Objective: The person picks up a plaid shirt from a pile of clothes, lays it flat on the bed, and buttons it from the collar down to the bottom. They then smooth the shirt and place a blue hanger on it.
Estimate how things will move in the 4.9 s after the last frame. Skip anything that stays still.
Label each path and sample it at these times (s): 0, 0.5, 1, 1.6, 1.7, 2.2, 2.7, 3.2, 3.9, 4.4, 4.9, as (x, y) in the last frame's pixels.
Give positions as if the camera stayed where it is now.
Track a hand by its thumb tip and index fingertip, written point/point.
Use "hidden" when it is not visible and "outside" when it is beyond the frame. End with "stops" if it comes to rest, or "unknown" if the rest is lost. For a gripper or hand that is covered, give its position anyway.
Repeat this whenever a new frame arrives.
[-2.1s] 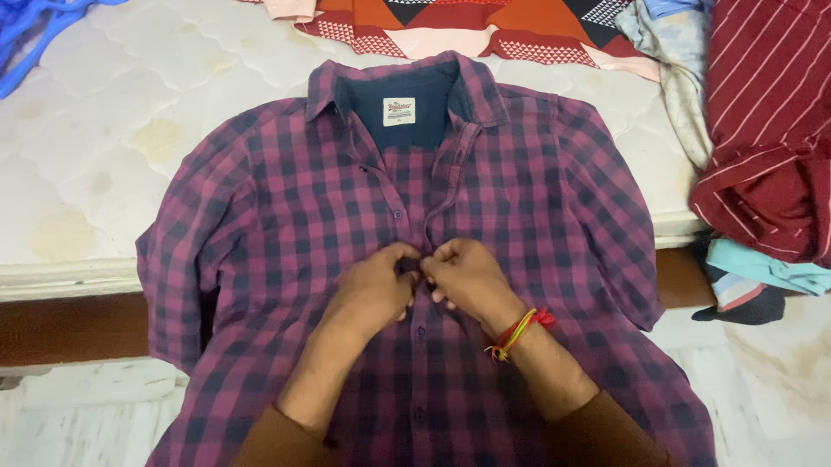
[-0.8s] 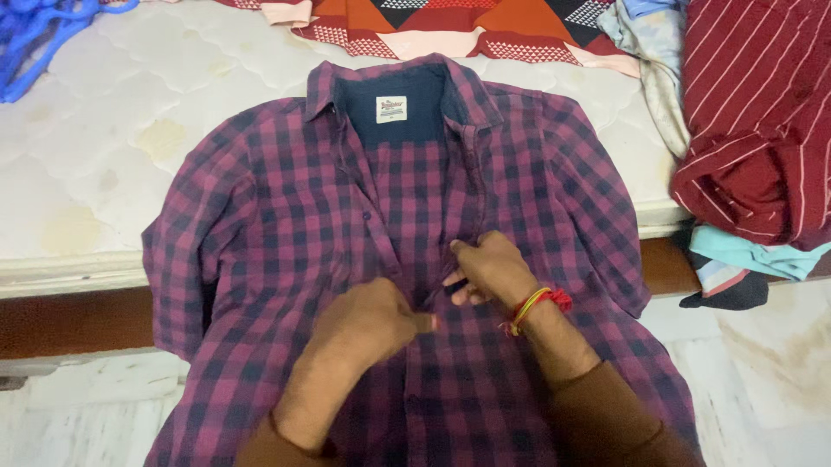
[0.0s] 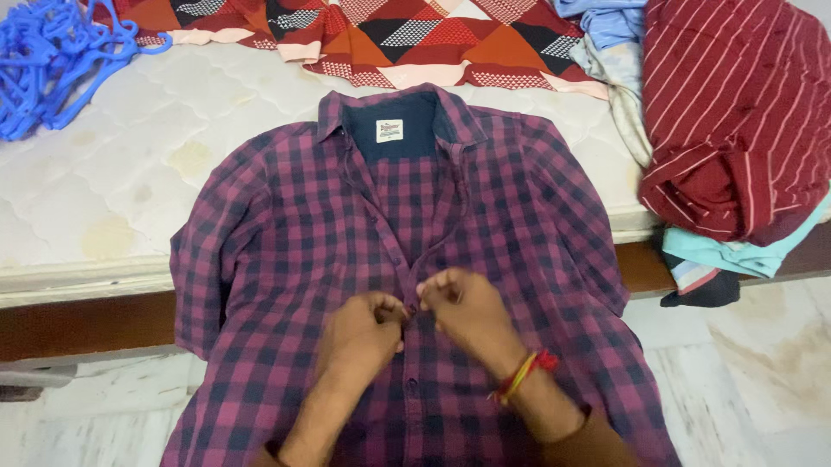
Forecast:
purple plaid shirt: (408, 292) (407, 293) (404, 294) (402, 303) (403, 304) (399, 304) (401, 304) (398, 302) (401, 308) (402, 311) (405, 300)
left hand: (395, 312)/(403, 317) (400, 308)/(403, 311) (401, 305)/(403, 310) (400, 311)/(405, 311) (399, 311)/(405, 312) (399, 315)/(400, 312) (406, 343)/(414, 312) (393, 365)/(400, 331) (386, 360)/(382, 355) (374, 359)/(382, 351) (363, 342)/(362, 325)
right hand: (423, 287)/(425, 292) (417, 309)/(419, 304) (412, 306)/(413, 300) (415, 314)/(416, 316) (415, 314)/(416, 315) (412, 311)/(410, 318) (411, 319)/(419, 328) (404, 355)/(428, 351) (414, 387)/(434, 376) (415, 384)/(415, 369) (462, 348)/(470, 313)

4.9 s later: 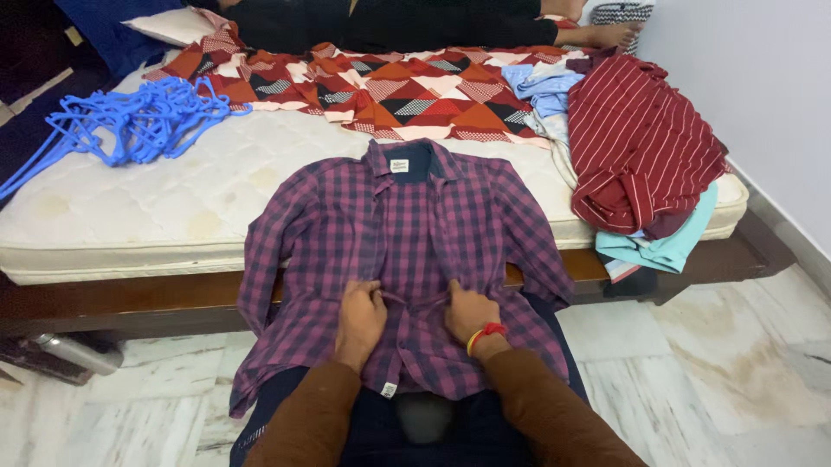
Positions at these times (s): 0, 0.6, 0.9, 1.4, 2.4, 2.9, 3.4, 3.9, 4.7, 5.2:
left hand: (378, 291)/(378, 283) (408, 317)/(412, 315) (410, 313)/(413, 316) (404, 299)/(407, 308) (408, 303)/(410, 313) (409, 306)/(411, 313) (410, 309)/(412, 309) (411, 311)/(414, 310) (404, 303)/(408, 299) (428, 317)/(424, 314)
right hand: (448, 307)/(454, 285) (447, 295)/(455, 278) (445, 297)/(456, 269) (422, 303)/(423, 308) (416, 302)/(418, 306) (420, 306)/(423, 318) (419, 310)/(423, 318) (419, 306)/(422, 317) (436, 295)/(428, 304) (447, 291)/(442, 296)

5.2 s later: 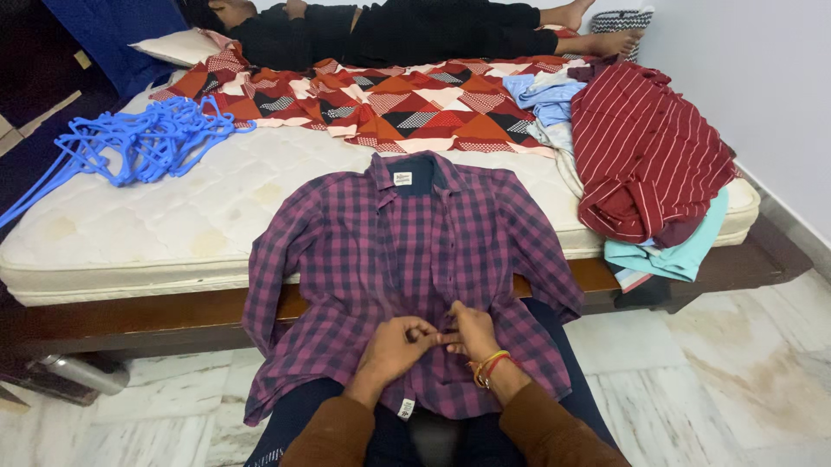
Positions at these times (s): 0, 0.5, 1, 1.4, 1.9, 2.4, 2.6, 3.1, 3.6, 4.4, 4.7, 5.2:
left hand: (437, 337)/(432, 333) (428, 346)/(423, 345) (431, 363)/(417, 359) (420, 345)/(411, 351) (412, 337)/(416, 342) (411, 338)/(415, 340) (412, 338)/(415, 340) (416, 337)/(417, 341) (412, 347)/(420, 343) (418, 352)/(419, 337) (421, 362)/(420, 336) (407, 338)/(415, 331)
right hand: (454, 308)/(450, 314) (449, 318)/(447, 324) (454, 314)/(453, 318) (433, 319)/(434, 328) (417, 342)/(423, 348) (418, 345)/(423, 349) (418, 345)/(425, 352) (418, 342)/(424, 356) (419, 348)/(434, 362) (421, 342)/(424, 362) (421, 343)/(423, 361) (435, 329)/(436, 343)

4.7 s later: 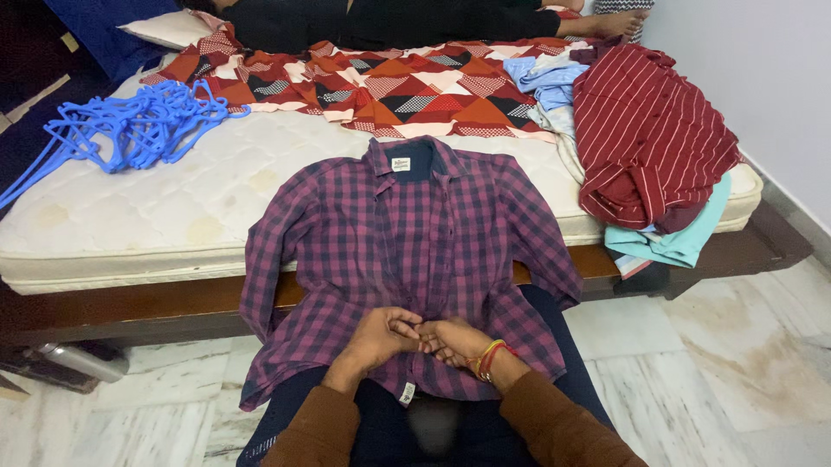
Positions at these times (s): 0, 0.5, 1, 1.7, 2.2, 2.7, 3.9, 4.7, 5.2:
left hand: (419, 348)/(419, 322) (405, 324)/(413, 317) (384, 288)/(384, 289) (276, 274)/(310, 289) (295, 312)/(282, 326) (376, 317)/(340, 293) (360, 306)/(308, 270) (374, 273)/(332, 236) (370, 227)/(340, 190)
right hand: (419, 329)/(422, 347) (433, 314)/(435, 328) (465, 288)/(462, 290) (564, 285)/(560, 276) (574, 313)/(582, 309) (491, 293)/(507, 267) (531, 308)/(554, 264) (469, 270)/(470, 227) (448, 229)/(448, 186)

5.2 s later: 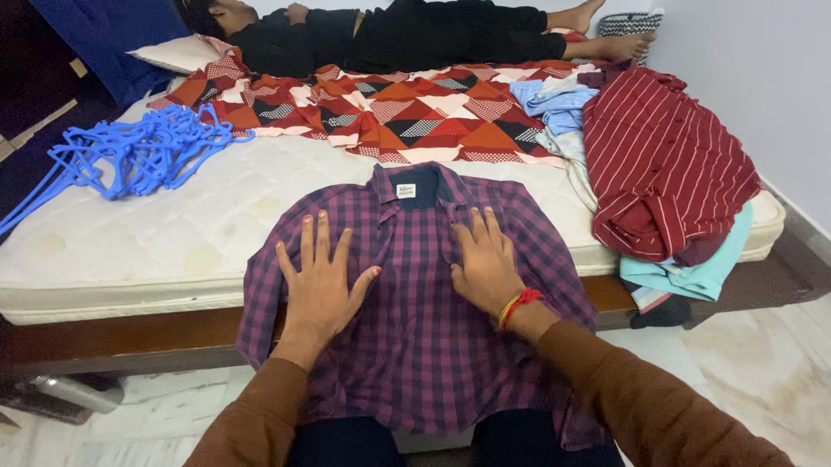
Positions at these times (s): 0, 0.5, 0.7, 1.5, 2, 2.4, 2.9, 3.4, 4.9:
bunch of blue plastic hangers: (145, 150) (145, 150) (145, 150) (145, 150) (145, 150) (145, 150) (145, 150) (145, 150) (173, 165)
left hand: (375, 269)/(344, 230) (370, 249)/(346, 211) (365, 242)/(344, 204) (290, 223)/(269, 194) (215, 238)/(184, 218) (225, 247)/(179, 222) (248, 249)/(186, 222) (248, 253)/(183, 229) (250, 262)/(186, 238)
right hand: (455, 270)/(456, 225) (461, 240)/(461, 196) (460, 232)/(459, 188) (424, 198)/(419, 162) (331, 213)/(316, 181) (253, 221)/(233, 191) (214, 222)/(198, 194) (155, 204)/(133, 154) (250, 204)/(230, 203)

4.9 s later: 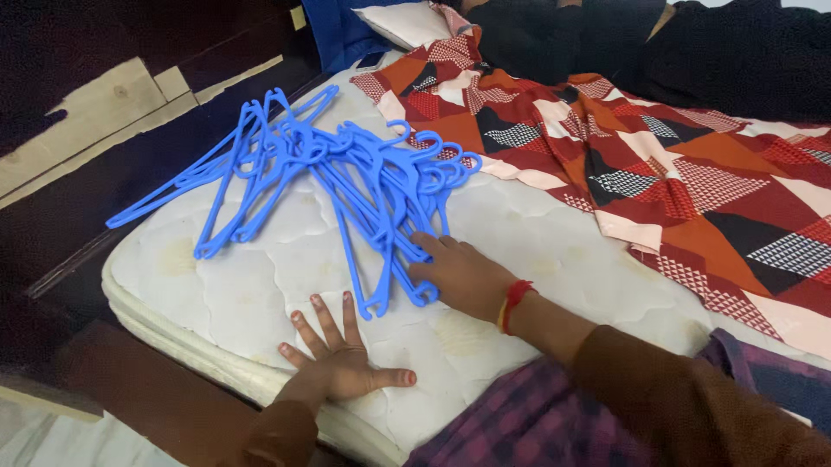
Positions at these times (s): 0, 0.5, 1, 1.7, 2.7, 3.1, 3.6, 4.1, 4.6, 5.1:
bunch of blue plastic hangers: (357, 182) (370, 210) (367, 210) (367, 210) (367, 210) (367, 210) (393, 222) (378, 211) (379, 224) (376, 215)
blue plastic hanger: (364, 227) (360, 262) (349, 274) (349, 274) (353, 271) (384, 274) (420, 309) (377, 280) (354, 367) (348, 341)
left hand: (414, 383)/(342, 297) (413, 380)/(342, 299) (419, 380)/(343, 296) (404, 376)/(351, 307) (401, 330)/(368, 337) (455, 332)/(413, 351) (512, 355)/(487, 368) (459, 355)/(447, 350) (416, 371)/(393, 333) (399, 365)/(325, 339)
right hand: (441, 287)/(415, 278) (515, 304)/(488, 305) (438, 338)/(442, 286) (441, 350)/(441, 307) (442, 352)/(446, 306) (479, 396)/(488, 335) (521, 404)/(535, 353) (459, 345)/(460, 324) (481, 352)/(476, 341) (465, 344)/(460, 340)

